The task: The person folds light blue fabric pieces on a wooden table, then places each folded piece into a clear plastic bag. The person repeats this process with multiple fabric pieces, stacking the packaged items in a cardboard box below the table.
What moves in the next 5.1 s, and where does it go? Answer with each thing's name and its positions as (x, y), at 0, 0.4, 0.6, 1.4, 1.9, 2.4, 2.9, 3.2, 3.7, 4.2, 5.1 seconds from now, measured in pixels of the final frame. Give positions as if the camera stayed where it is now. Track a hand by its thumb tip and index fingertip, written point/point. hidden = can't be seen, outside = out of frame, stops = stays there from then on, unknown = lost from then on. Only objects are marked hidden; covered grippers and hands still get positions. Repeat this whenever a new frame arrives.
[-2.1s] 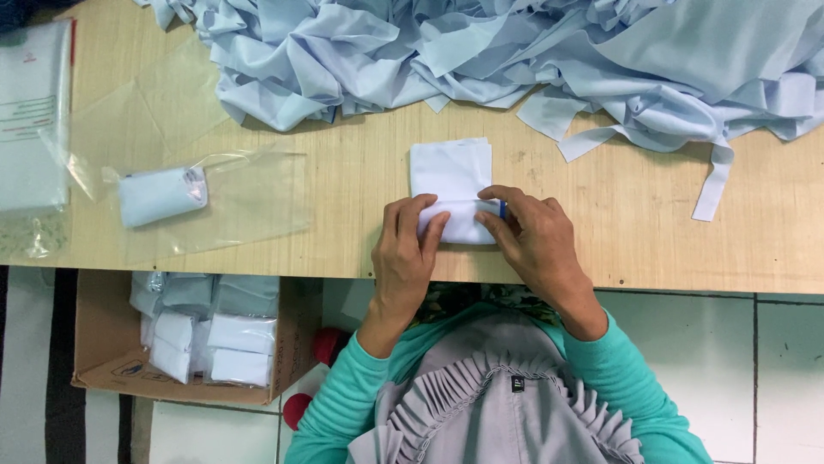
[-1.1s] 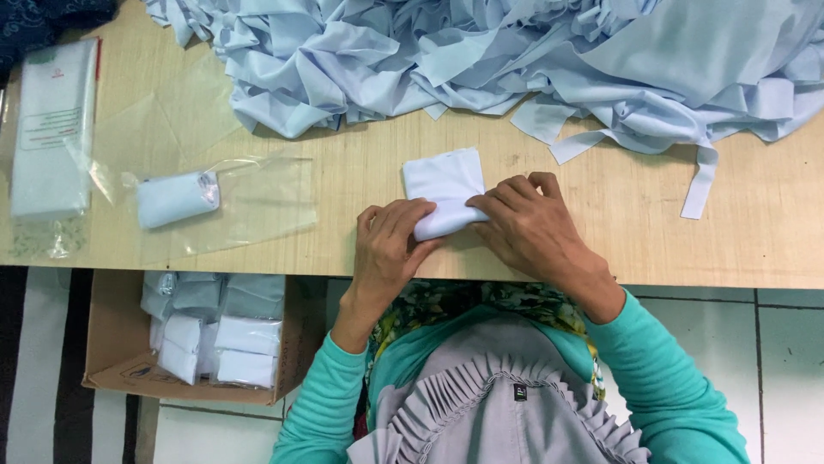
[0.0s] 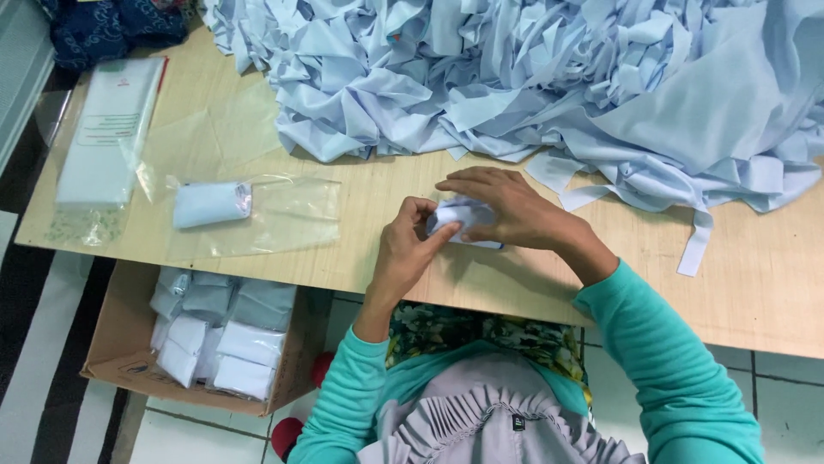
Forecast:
rolled light blue fabric with dark blue edge: (463, 222) (413, 228) (369, 221) (350, 222) (347, 221) (355, 226) (358, 226) (360, 223) (353, 241) (382, 186) (405, 202)
rolled light blue fabric: (211, 204) (211, 204) (211, 204) (211, 204) (211, 204) (211, 204) (211, 204) (211, 204) (211, 204) (211, 204) (268, 219)
clear plastic bag: (252, 214) (252, 214) (252, 214) (252, 214) (252, 214) (252, 214) (252, 214) (252, 214) (252, 214) (255, 219) (309, 226)
left hand: (459, 228)/(435, 212) (413, 238)/(392, 215) (371, 241)/(336, 208) (357, 230)/(341, 212) (354, 235)/(343, 211) (358, 239)/(360, 217) (364, 238)/(355, 206) (371, 235)/(359, 203) (337, 224)/(332, 207) (332, 223)/(306, 213) (370, 215)/(368, 211)
right hand: (463, 238)/(441, 186) (410, 241)/(382, 210) (370, 231)/(353, 190) (356, 217)/(352, 167) (359, 225)/(360, 202) (362, 210)/(351, 202) (367, 217)/(358, 203) (366, 217)/(359, 206) (349, 227)/(346, 214) (387, 171)/(377, 158) (398, 193)/(395, 182)

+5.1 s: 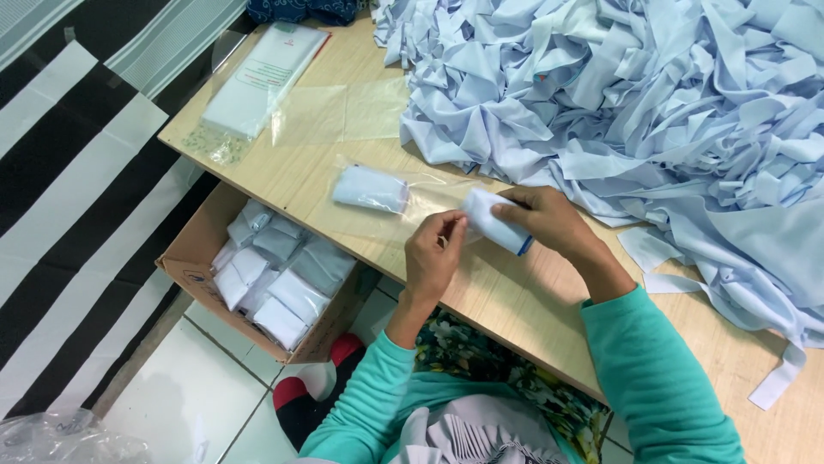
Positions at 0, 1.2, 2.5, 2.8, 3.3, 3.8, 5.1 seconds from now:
rolled light blue fabric with dark blue edge: (496, 220) (482, 245) (454, 244) (428, 239) (409, 257) (386, 257) (434, 257)
rolled light blue fabric: (369, 189) (406, 204) (396, 205) (389, 196) (398, 222) (391, 223) (399, 240)
clear plastic bag: (403, 209) (442, 225) (423, 227) (419, 226) (433, 245) (432, 248) (420, 242)
left hand: (463, 219)/(462, 215) (424, 237)/(431, 216) (471, 265)/(486, 239) (470, 265)/(481, 237) (503, 277)/(512, 246) (452, 261)/(453, 217) (428, 221)/(424, 196)
right hand: (494, 210)/(492, 200) (483, 233)/(475, 222) (461, 234)/(449, 226) (457, 263)/(441, 224) (454, 257)/(445, 235) (459, 269)/(436, 247) (527, 198)/(493, 157)

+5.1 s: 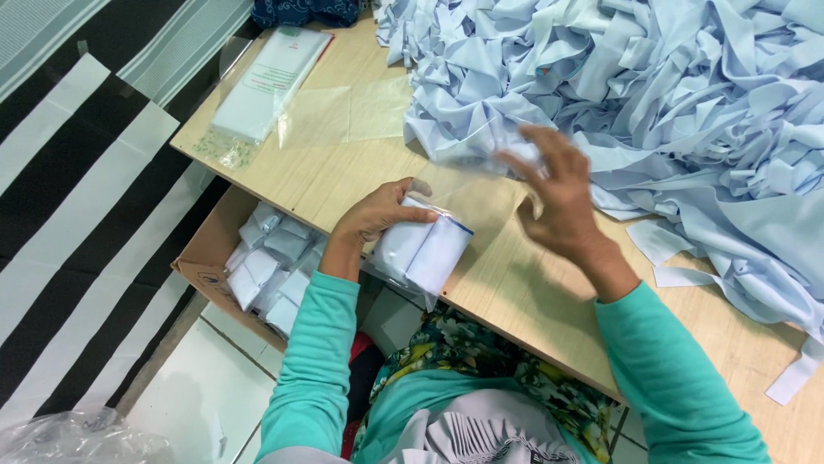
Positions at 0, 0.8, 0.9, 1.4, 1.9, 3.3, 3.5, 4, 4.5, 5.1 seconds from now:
rolled light blue fabric with dark blue edge: (439, 255) (459, 244) (459, 236) (467, 213) (397, 230) hidden hidden hidden hidden hidden
rolled light blue fabric: (403, 240) (413, 232) (413, 229) (423, 223) (360, 247) hidden hidden hidden hidden hidden
clear plastic bag: (425, 241) (435, 241) (435, 235) (447, 220) (380, 240) hidden hidden hidden hidden hidden
wide light blue fabric piece with blue line: (772, 238) (772, 238) (772, 238) (772, 238) (772, 238) (772, 238) (772, 238) (772, 238) outside outside
left hand: (433, 220)/(428, 195) (430, 205)/(383, 144) (430, 201)/(382, 147) (435, 217)/(402, 179) (369, 254)/(330, 223) (292, 254)/(276, 236) (376, 229)/(370, 208) (671, 233)/(697, 215) (683, 208)/(696, 203) (685, 215)/(705, 196)
right hand: (531, 194)/(494, 153) (474, 221)/(460, 232) (479, 208)/(460, 223) (463, 231)/(472, 177) (416, 261)/(422, 209) (377, 268)/(370, 254) (529, 246)/(525, 233) outside outside outside

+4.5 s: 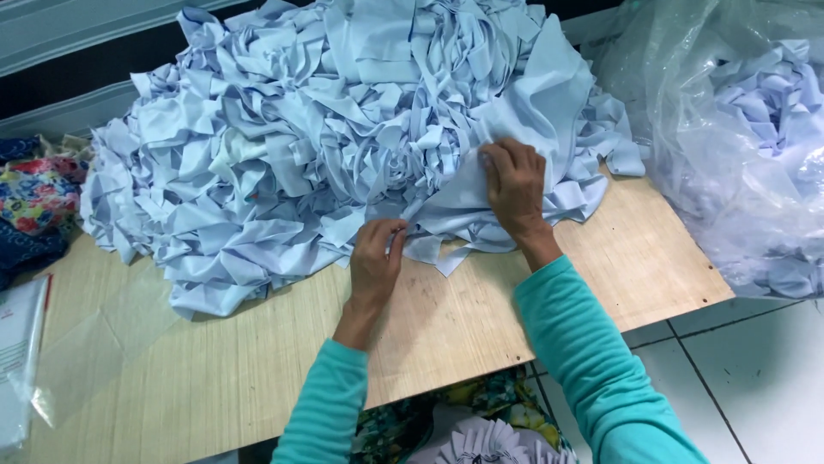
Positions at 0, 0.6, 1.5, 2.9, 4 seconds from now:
wide light blue fabric piece with blue line: (515, 148) (502, 144) (480, 147) (476, 159) (401, 207)
left hand: (402, 231)/(406, 223) (405, 236)/(404, 218) (399, 236)/(404, 222) (398, 238)/(398, 219) (376, 228)/(372, 215)
right hand: (489, 158)/(486, 150) (458, 168)/(463, 164) (468, 160)/(469, 160) (425, 195)/(426, 197) (505, 141)/(502, 137)

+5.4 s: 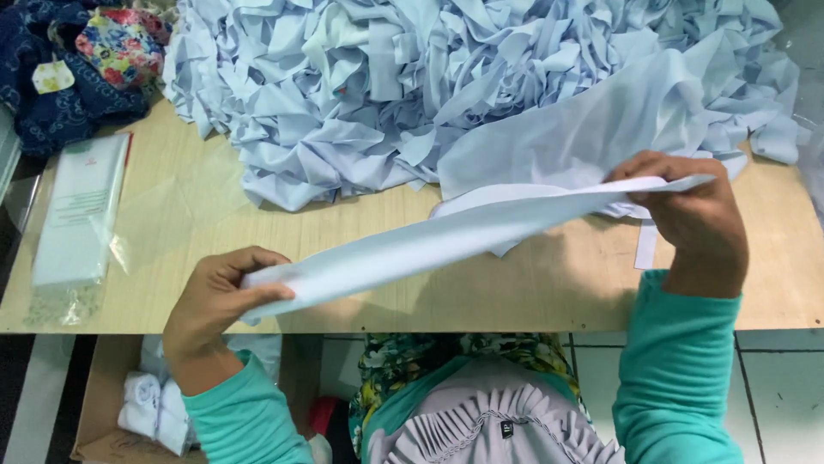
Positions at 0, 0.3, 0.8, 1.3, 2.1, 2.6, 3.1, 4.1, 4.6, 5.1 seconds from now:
wide light blue fabric piece with blue line: (470, 232) (496, 302) (473, 276) (535, 278) (526, 272) (456, 282) (438, 283) (441, 281) (442, 283) (443, 296)
left hand: (291, 293)/(288, 274) (286, 342)/(273, 340) (299, 269)/(290, 273) (442, 275)/(454, 251) (455, 253)/(441, 227) (376, 266)/(381, 254) (361, 271)/(364, 256) (392, 344)/(381, 314) (343, 330)/(371, 315) (350, 334)/(360, 325)
right hand: (643, 195)/(625, 187) (703, 262)/(697, 252) (616, 219)/(619, 220) (639, 209)/(648, 189) (609, 258)/(617, 210) (522, 288)/(505, 265) (521, 287)/(502, 261) (475, 338)/(484, 330) (517, 318)/(488, 315) (516, 342)/(504, 338)

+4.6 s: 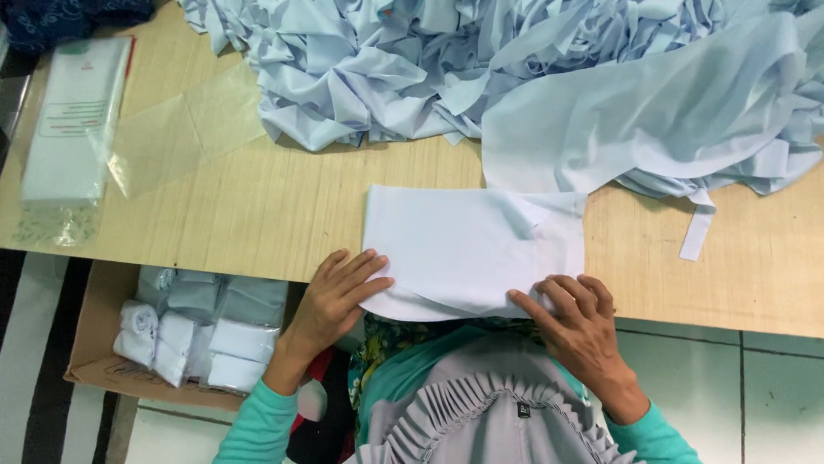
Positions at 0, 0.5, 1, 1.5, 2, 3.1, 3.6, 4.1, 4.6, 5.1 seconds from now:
large curved light blue fabric piece: (640, 113) (640, 113) (640, 113) (640, 113) (640, 113) outside outside stops
long light blue fabric strip: hidden hidden hidden hidden hidden hidden outside outside (667, 52) (598, 179)
left hand: (356, 288)/(390, 277) (365, 294)/(377, 286) (359, 238)/(358, 216) (362, 233)/(361, 214) (545, 271)/(541, 253) (539, 272)/(543, 255) (539, 272)/(541, 259) (537, 275)/(541, 260) (537, 273)/(541, 259) (530, 272)/(533, 249)
right hand: (544, 298)/(516, 292) (541, 323)/(528, 318) (553, 250)/(554, 246) (552, 225)/(567, 223) (557, 223)/(569, 213) outside outside unknown

